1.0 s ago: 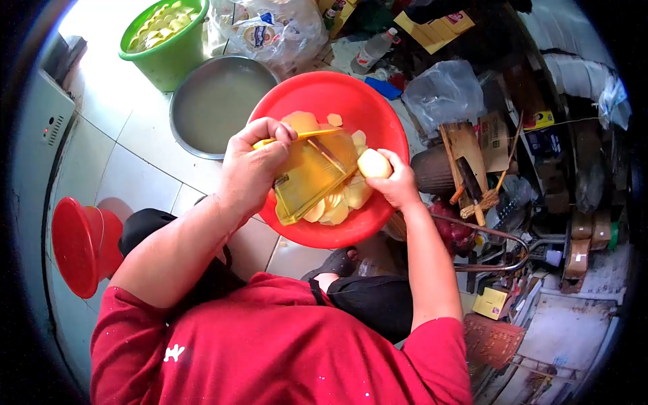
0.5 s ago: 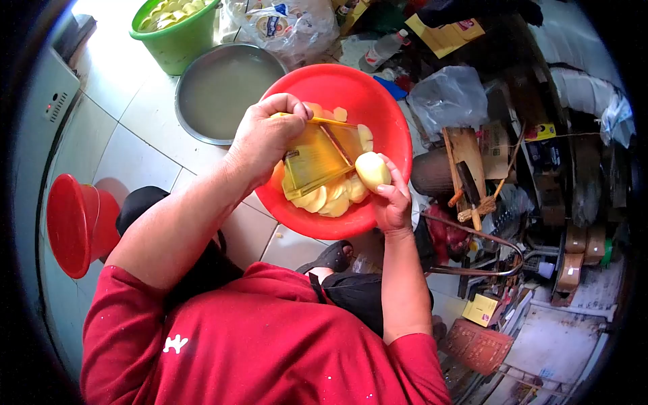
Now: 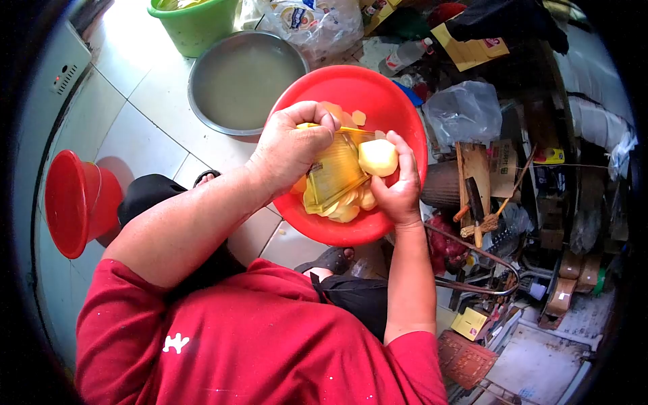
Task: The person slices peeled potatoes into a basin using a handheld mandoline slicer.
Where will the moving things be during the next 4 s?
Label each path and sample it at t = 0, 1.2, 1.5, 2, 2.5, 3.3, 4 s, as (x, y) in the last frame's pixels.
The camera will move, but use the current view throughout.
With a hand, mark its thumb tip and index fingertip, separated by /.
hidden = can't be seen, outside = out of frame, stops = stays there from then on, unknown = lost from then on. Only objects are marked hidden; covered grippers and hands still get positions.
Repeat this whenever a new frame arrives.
yellow mandoline slicer: (334, 167) (338, 169) (339, 169) (339, 170) (335, 172) (328, 172) (322, 177)
peeled potato: (378, 157) (390, 169) (382, 170) (386, 175) (378, 174) (374, 162) (360, 169)
left hand: (329, 137)/(331, 133) (328, 138)/(333, 134) (327, 139)/(332, 133) (329, 140)/(334, 134) (332, 137)/(334, 134) (325, 140)/(326, 140) (324, 148)/(322, 147)
right hand: (382, 174)/(384, 136) (404, 180)/(400, 155) (371, 180)/(399, 158) (407, 174)/(397, 147) (386, 168)/(383, 155) (362, 164)/(377, 146) (346, 172)/(364, 151)

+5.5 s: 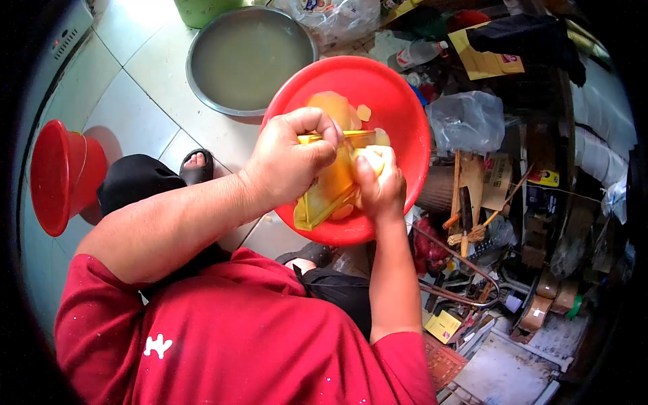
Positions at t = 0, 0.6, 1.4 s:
peeled potato: (369, 163) (349, 171) (374, 158)
left hand: (331, 152)/(331, 148) (330, 151)/(327, 147) (331, 137)/(335, 136)
right hand: (358, 155)/(371, 150) (344, 164)/(361, 152) (377, 158)/(383, 149)

